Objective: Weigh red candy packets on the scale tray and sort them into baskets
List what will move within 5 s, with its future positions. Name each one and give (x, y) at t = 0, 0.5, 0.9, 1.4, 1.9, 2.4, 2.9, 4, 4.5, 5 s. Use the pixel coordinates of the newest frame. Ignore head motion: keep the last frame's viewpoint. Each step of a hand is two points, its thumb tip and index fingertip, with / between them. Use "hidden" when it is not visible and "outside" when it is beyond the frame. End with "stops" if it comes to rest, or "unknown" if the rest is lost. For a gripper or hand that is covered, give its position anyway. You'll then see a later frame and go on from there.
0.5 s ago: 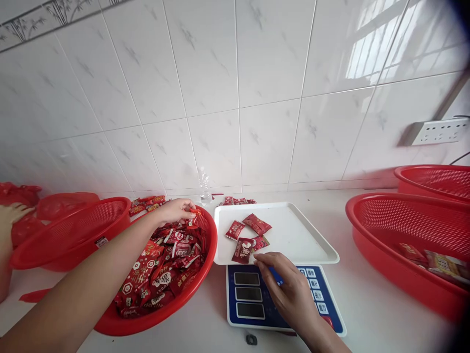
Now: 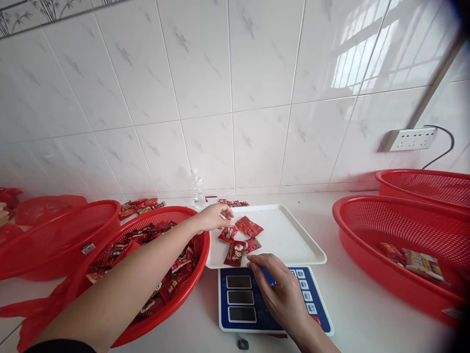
bunch of dark red candy packets: (241, 239) (244, 241) (240, 244) (240, 240) (243, 237) (239, 236) (245, 234) (230, 238) stops
small red and orange candy packet: (226, 231) (267, 240) (266, 235) (238, 240) (246, 235) (242, 232) (240, 231) (236, 196) (132, 188) hidden
left hand: (233, 224)/(232, 219) (258, 240)/(250, 217) (274, 246)/(270, 236) (242, 257)/(243, 220) (255, 224)/(246, 210) (254, 226)/(252, 217) (246, 254)/(245, 215) (239, 200)/(240, 195) (142, 190)/(139, 188) unknown
right hand: (255, 264)/(246, 260) (255, 266)/(246, 260) (255, 265)/(245, 261) (256, 267)/(244, 261) (258, 266)/(246, 260) (258, 266)/(248, 261) (255, 267)/(247, 263) (256, 269)/(245, 264) (252, 276)/(244, 267) (249, 274)/(242, 266)

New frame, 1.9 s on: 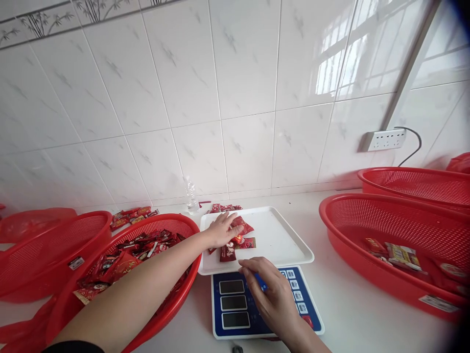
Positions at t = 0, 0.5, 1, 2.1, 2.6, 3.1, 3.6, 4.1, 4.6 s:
bunch of dark red candy packets: (235, 241) (231, 241) (236, 239) (222, 243) (222, 243) (222, 243) (229, 238) (239, 237) (245, 236)
small red and orange candy packet: (238, 239) (234, 236) (232, 236) (227, 201) (123, 198) hidden hidden hidden hidden
left hand: (246, 228)/(237, 214) (245, 230)/(243, 221) (238, 259)/(237, 219) (230, 205)/(231, 200) (133, 200)/(131, 198) unknown
right hand: (247, 269)/(236, 265) (247, 269)/(238, 266) (245, 270)/(237, 267) (245, 272)/(235, 268) (241, 280)/(234, 272) (239, 279)/(233, 271) (242, 273)/(233, 270) stops

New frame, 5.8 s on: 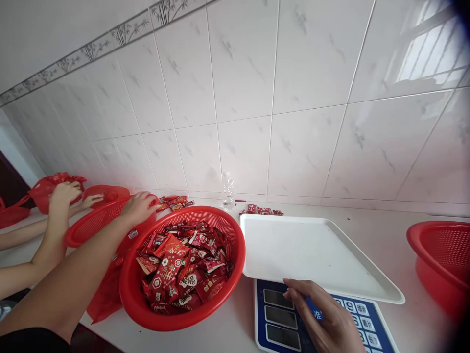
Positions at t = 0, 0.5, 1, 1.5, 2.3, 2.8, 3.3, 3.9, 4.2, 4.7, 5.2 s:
pair of bright red candy packets: hidden hidden hidden (210, 227) (283, 258) (283, 258) (283, 258) (298, 260) (301, 261) (294, 249) (294, 249)
red and white candy packets: hidden hidden hidden hidden hidden (229, 244) (263, 243) (279, 256) (283, 253) (269, 248) (269, 248)
left hand: (160, 205)/(158, 202) (210, 256)/(223, 240) (205, 253)/(219, 243) (213, 232)/(214, 230) (238, 236)/(237, 228) (232, 254)/(233, 243) (260, 229)/(257, 219) (293, 276)/(281, 239) (302, 267)/(292, 238) (246, 214)/(248, 211) (219, 244)/(220, 235)
right hand: (292, 295)/(283, 285) (296, 294)/(285, 286) (298, 296)/(285, 287) (299, 295)/(286, 288) (301, 295)/(287, 288) (298, 293)/(285, 287) (299, 291)/(286, 285) (300, 292)/(288, 285) (304, 288)/(292, 282) (305, 289)/(292, 281) (300, 290)/(288, 282)

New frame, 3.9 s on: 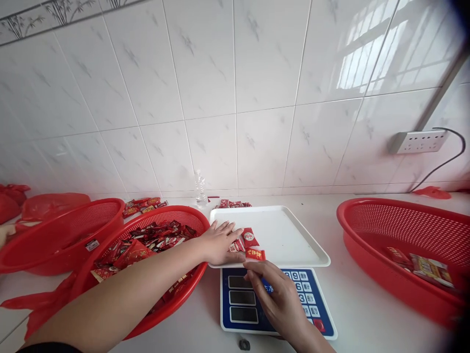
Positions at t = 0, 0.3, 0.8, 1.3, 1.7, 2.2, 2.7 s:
pair of bright red candy packets: (252, 245) (255, 246) (250, 236) stops
red and white candy packets: (236, 244) (239, 241) (228, 238) stops
left hand: (250, 260)/(244, 229) (257, 251)/(253, 227) (212, 209)/(216, 206) (190, 242)/(192, 233) (189, 240)/(193, 234) unknown

